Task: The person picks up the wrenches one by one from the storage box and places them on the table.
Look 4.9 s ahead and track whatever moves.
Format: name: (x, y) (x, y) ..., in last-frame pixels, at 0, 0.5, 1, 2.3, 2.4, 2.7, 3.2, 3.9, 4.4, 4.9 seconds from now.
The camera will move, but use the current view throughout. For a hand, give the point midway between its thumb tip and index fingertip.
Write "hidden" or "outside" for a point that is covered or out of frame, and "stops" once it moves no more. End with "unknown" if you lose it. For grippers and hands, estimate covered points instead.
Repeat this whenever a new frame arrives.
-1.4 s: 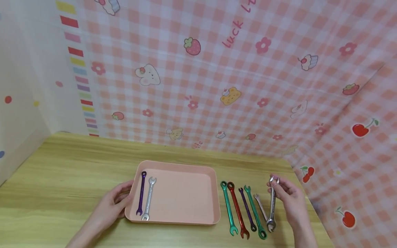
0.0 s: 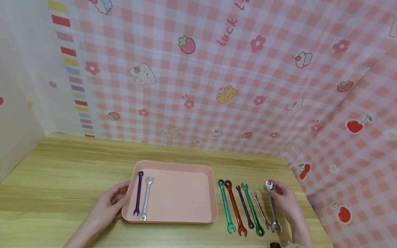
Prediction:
right hand: (265, 182) (263, 185) (259, 186) (257, 187) (257, 187) (256, 184) (247, 175) (229, 175) (215, 173) (199, 171)

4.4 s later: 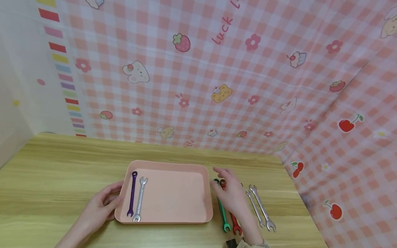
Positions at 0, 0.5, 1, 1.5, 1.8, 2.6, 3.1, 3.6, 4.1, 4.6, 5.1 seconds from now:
right hand: (210, 172) (194, 171) (185, 172) (174, 175) (165, 176) (144, 169) (145, 174) (143, 182) (141, 180) (140, 179) (142, 177)

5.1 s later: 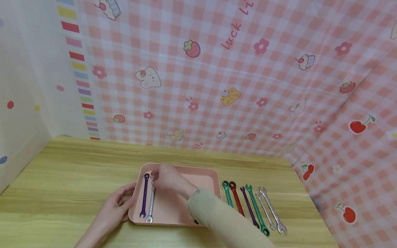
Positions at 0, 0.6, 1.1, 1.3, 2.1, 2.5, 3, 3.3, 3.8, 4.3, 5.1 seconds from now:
medium silver open-end wrench: (152, 200) (151, 201) (149, 200) (149, 201) (159, 206) (163, 204) (172, 195) (185, 186) (211, 187) (236, 191) (267, 192)
right hand: (153, 178) (153, 178) (152, 177) (152, 178) (149, 189) (152, 188) (162, 176) (176, 166) (207, 163) (230, 167) (259, 168)

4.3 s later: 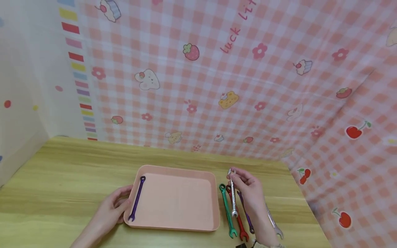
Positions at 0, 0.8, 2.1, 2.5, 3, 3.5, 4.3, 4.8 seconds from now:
medium silver open-end wrench: (233, 194) (265, 195) (279, 204) (278, 207) (277, 211) stops
right hand: (227, 169) (256, 171) (270, 184) (268, 187) (267, 194) (268, 195) (264, 183) (254, 176)

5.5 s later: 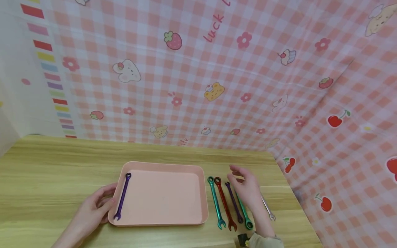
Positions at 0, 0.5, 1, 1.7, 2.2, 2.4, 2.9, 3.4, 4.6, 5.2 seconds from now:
right hand: (226, 168) (209, 170) (197, 172) (180, 171) (167, 173) (164, 173) (146, 178) (138, 174) (131, 172) (128, 173)

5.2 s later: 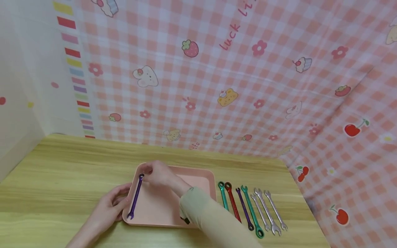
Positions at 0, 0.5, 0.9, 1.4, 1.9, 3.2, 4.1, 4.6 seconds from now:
purple ratchet wrench: (136, 196) (136, 199) (138, 200) (137, 197) (135, 197) (167, 184) (213, 192) (224, 193)
right hand: (142, 173) (141, 176) (141, 177) (138, 178) (136, 185) (164, 170) (209, 176) (218, 178)

